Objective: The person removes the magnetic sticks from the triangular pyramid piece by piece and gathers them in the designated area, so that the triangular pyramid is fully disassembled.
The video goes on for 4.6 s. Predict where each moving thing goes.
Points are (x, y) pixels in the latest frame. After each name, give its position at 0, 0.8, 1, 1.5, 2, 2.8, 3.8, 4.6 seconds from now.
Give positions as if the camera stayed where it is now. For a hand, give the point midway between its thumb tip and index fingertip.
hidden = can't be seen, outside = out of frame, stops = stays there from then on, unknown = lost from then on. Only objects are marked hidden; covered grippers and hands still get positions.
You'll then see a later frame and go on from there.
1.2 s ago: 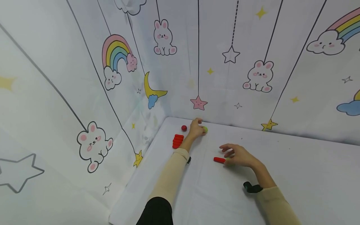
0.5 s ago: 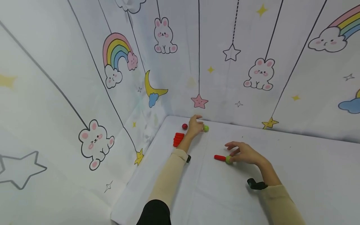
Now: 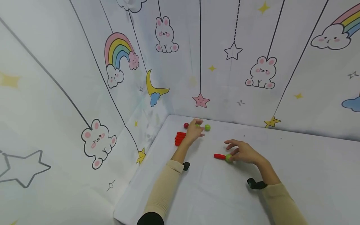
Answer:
red magnetic stick: (220, 156) (214, 155) (213, 156) (213, 155) (213, 156) (200, 151) (181, 147) (179, 147)
green magnetic ball: (229, 158) (222, 158) (222, 158) stops
left hand: (204, 125) (214, 148) (214, 149) (212, 148) (212, 149) (199, 143) (179, 141) (175, 141)
right hand: (228, 152) (224, 151) (223, 151) (221, 151) stops

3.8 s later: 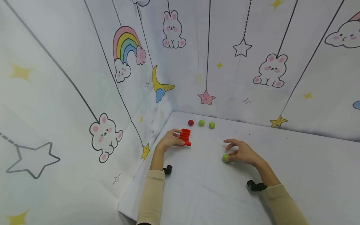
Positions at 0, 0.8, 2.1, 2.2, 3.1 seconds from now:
green magnetic ball: (226, 158) (226, 159) (226, 141) (226, 139) (221, 126)
left hand: (184, 138) (180, 138) (183, 129) stops
right hand: (227, 151) (226, 152) (227, 138) (227, 136) (222, 125)

